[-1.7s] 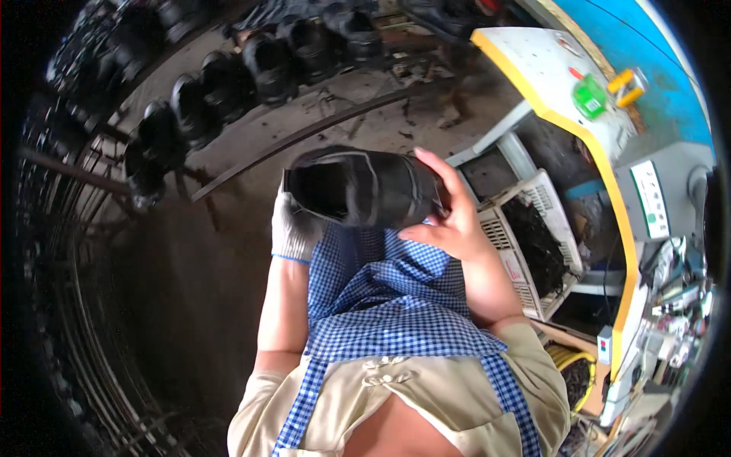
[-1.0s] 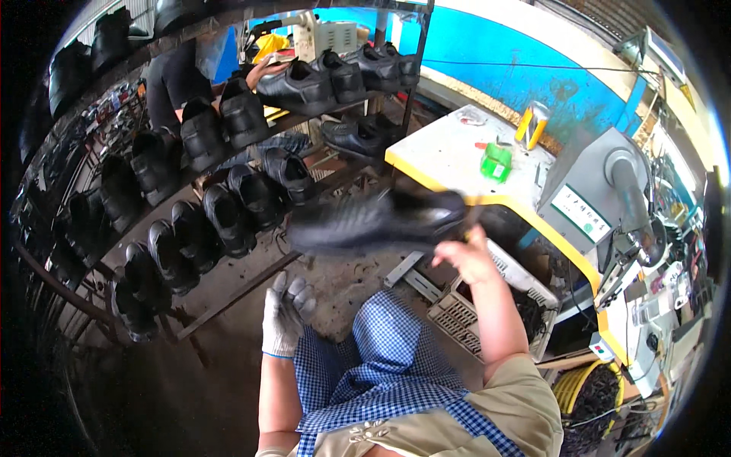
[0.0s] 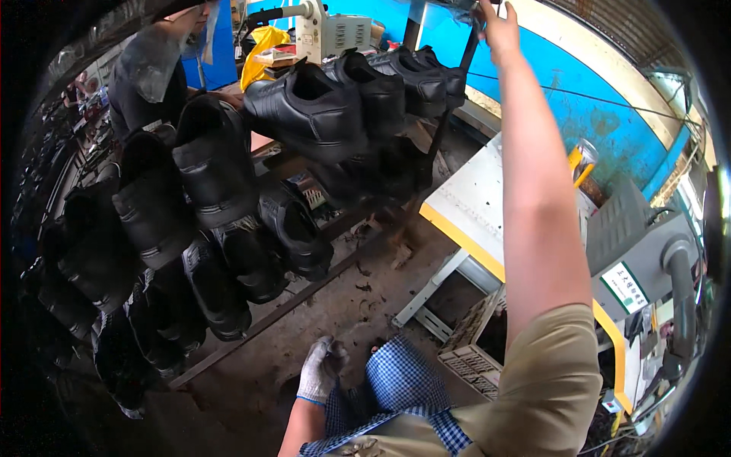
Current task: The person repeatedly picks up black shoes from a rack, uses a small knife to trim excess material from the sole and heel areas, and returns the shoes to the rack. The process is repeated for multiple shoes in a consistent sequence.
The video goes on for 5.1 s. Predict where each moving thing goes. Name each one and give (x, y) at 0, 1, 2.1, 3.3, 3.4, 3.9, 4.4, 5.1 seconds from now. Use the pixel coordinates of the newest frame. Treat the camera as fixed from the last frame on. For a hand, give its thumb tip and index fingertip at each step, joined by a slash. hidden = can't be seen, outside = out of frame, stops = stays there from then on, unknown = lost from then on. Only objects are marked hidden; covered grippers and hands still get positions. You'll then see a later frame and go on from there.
black leather shoe: (444, 79) (539, 96) (311, 436) (325, 435) (343, 432) (308, 404) (292, 411) (312, 422)
small yellow-handled knife: hidden hidden (356, 455) (394, 449) outside (368, 424) (354, 424) (348, 406)
left hand: (321, 347)/(329, 342) (334, 358)/(341, 348) (357, 445)/(347, 436) (360, 446)/(349, 433) (353, 448)/(363, 426) (334, 424)/(333, 407) (333, 426)/(326, 409) (351, 435)/(332, 417)
right hand: (471, 2)/(497, 5) (531, 113)/(588, 103) (374, 439)/(370, 435) (384, 424)/(382, 429) (382, 432)/(382, 438) (394, 433)/(380, 427) (375, 438)/(357, 434) (355, 428)/(357, 404)

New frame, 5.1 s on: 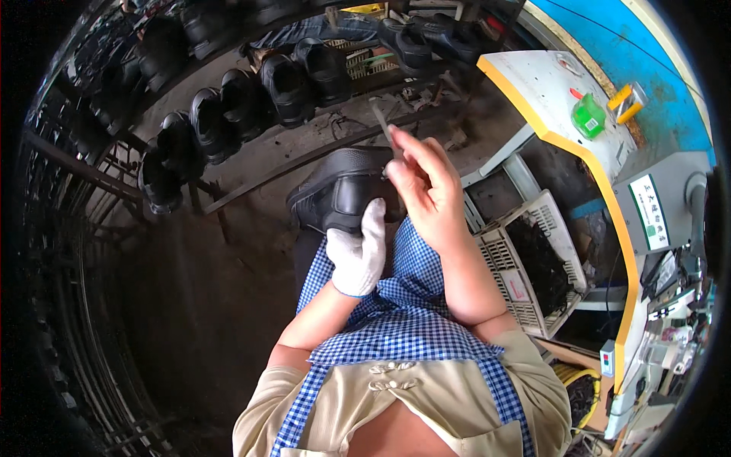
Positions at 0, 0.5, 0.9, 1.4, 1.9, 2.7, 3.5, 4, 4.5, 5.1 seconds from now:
black leather shoe: (343, 190) (333, 186) (354, 197) (354, 200) (357, 194) (345, 246) (365, 271) (357, 194) (568, 15) outside
small yellow-handled knife: (388, 135) (378, 243) (408, 244) (431, 244) (447, 244) (392, 220) (407, 247) hidden hidden (530, 17)
left hand: (376, 205)/(364, 182) (358, 199)/(358, 192) (407, 236)/(407, 220) (392, 301)/(401, 263) (316, 190)/(277, 150) (367, 225)/(356, 187) (391, 263)/(387, 220) (273, 148)/(306, 141) (358, 184)/(367, 190) (374, 199)/(377, 197)
right hand: (386, 171)/(397, 131) (378, 255)/(384, 244) (493, 202)/(495, 188) (444, 223)/(401, 209) (453, 212)/(425, 223) (404, 206)/(384, 195) (425, 237)/(429, 225) (404, 271)/(419, 205) (546, 70)/(580, 79) (507, 2)/(530, 13)

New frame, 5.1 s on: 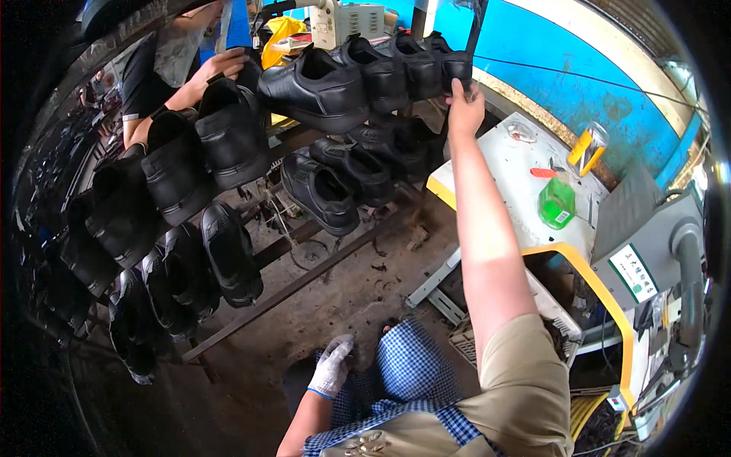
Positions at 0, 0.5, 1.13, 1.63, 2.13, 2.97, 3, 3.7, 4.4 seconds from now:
black leather shoe: (416, 66) (421, 52) (366, 395) (328, 425) (351, 417) (313, 388) (315, 386) (337, 455) outside
small yellow-handled knife: (472, 91) hidden hidden (378, 422) (377, 388) (367, 348) (368, 349) (402, 397) (384, 443)
left hand: (345, 345)/(348, 339) (351, 349)/(354, 343) (340, 386)/(330, 361) (369, 421)/(360, 401) (353, 406)/(355, 388) (393, 441)/(383, 428) (401, 447)/(387, 435) (346, 444)/(312, 396) (378, 449)/(367, 406)
right hand: (444, 82)/(470, 85) (415, 78)/(452, 66) (389, 397)/(386, 341) (388, 402)/(374, 401) (366, 393)/(369, 388) (398, 376)/(370, 364) (398, 375)/(369, 367) (383, 401)/(373, 401) (400, 427)/(396, 421)

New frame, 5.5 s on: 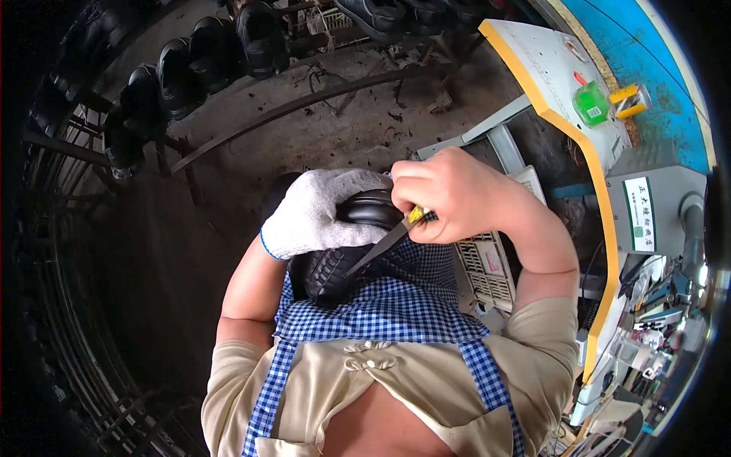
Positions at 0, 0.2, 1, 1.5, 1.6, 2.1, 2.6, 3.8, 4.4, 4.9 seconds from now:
black leather shoe: hidden hidden outside outside outside outside outside (432, 105) (330, 151) (307, 163)
black leather shoe: (348, 246) (348, 243) (324, 116) (435, 85) (441, 77) outside outside hidden hidden hidden
small yellow-handled knife: (397, 232) (406, 215) (420, 173) (426, 155) (431, 137) (508, 38) outside (524, 26) (414, 184) (367, 208)
left hand: (382, 240)/(384, 190) (379, 237)/(378, 189) (227, 110)/(227, 93) (389, 157)/(379, 126) (396, 147)/(389, 119) (396, 148)/(396, 131) (362, 159)/(365, 155) (406, 135)/(387, 71) (308, 151)/(314, 142) (343, 187)/(351, 169)
right hand: (416, 221)/(417, 205) (415, 216)/(418, 201) (381, 183)/(369, 195) (397, 151)/(419, 122) (413, 146)/(428, 118) (526, 11)/(545, 9) outside (495, 75)/(491, 29) (393, 199)/(404, 145) (377, 180)/(366, 168)

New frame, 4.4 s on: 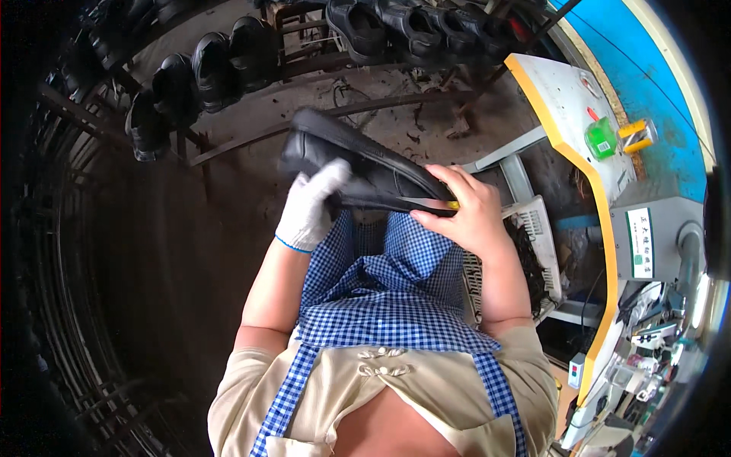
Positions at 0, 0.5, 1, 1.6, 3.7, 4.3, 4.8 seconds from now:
black leather shoe: (365, 166) (346, 174) (349, 186) (344, 191) (357, 198) (356, 198) (376, 189)
small yellow-handled knife: (437, 205) (397, 223) (386, 220) (397, 222) (411, 225) (390, 225) (463, 152)
left hand: (341, 163)/(345, 155) (375, 201)/(383, 185) (383, 227)/(390, 206) (385, 228)/(393, 214) (389, 240)/(397, 227) (377, 233)/(384, 213) (376, 214)/(379, 201)
right hand: (415, 218)/(431, 167) (408, 197)/(400, 185) (415, 203)/(418, 198) (408, 205)/(416, 196) (420, 205)/(428, 198) (414, 210)/(407, 189) (456, 170)/(462, 155)

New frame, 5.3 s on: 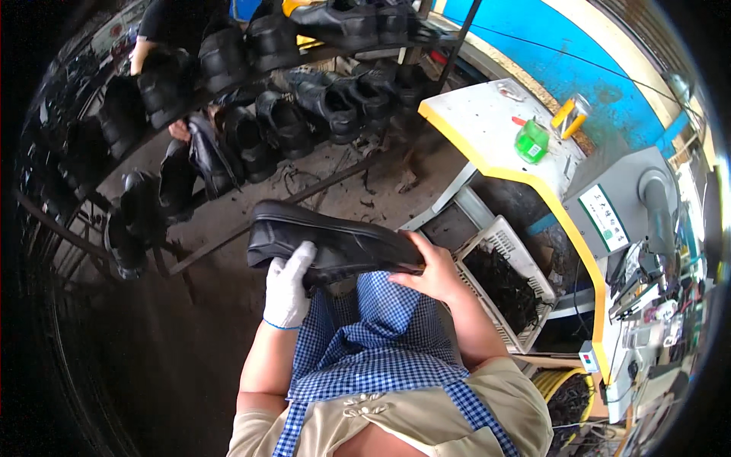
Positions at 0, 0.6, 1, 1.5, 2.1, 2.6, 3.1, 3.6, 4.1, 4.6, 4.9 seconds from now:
black leather shoe: (333, 242) (369, 244) (336, 214) (489, 70) (453, 29) stops
black leather shoe: (392, 22) (392, 22) (392, 22) (392, 22) (392, 22) (389, 18) (375, 191) (302, 265) (305, 264) (268, 248) (297, 249)
small yellow-handled knife: (409, 266) (425, 225) (368, 296) (432, 157) (472, 53) (452, 88) (415, 154) (349, 269) (379, 248) (382, 271) hidden
left hand: (308, 247)/(313, 239) (342, 275)/(352, 257) (307, 225)/(337, 209) (315, 267)/(338, 252) (309, 257)/(327, 252) (314, 258)/(331, 253) (306, 246)/(295, 212) (338, 279)/(331, 253) (345, 277)/(338, 253) (301, 261)/(286, 241) (357, 317)/(355, 308)
right hand: (391, 277)/(404, 233) (397, 234)/(411, 202) (368, 286)/(377, 253) (470, 121)/(512, 114) (466, 47)/(469, 50) (379, 44)/(411, 37) (399, 220)/(424, 162) (357, 266)/(341, 248) (351, 254)/(354, 245) (369, 292)/(366, 291) (375, 260)/(346, 263)

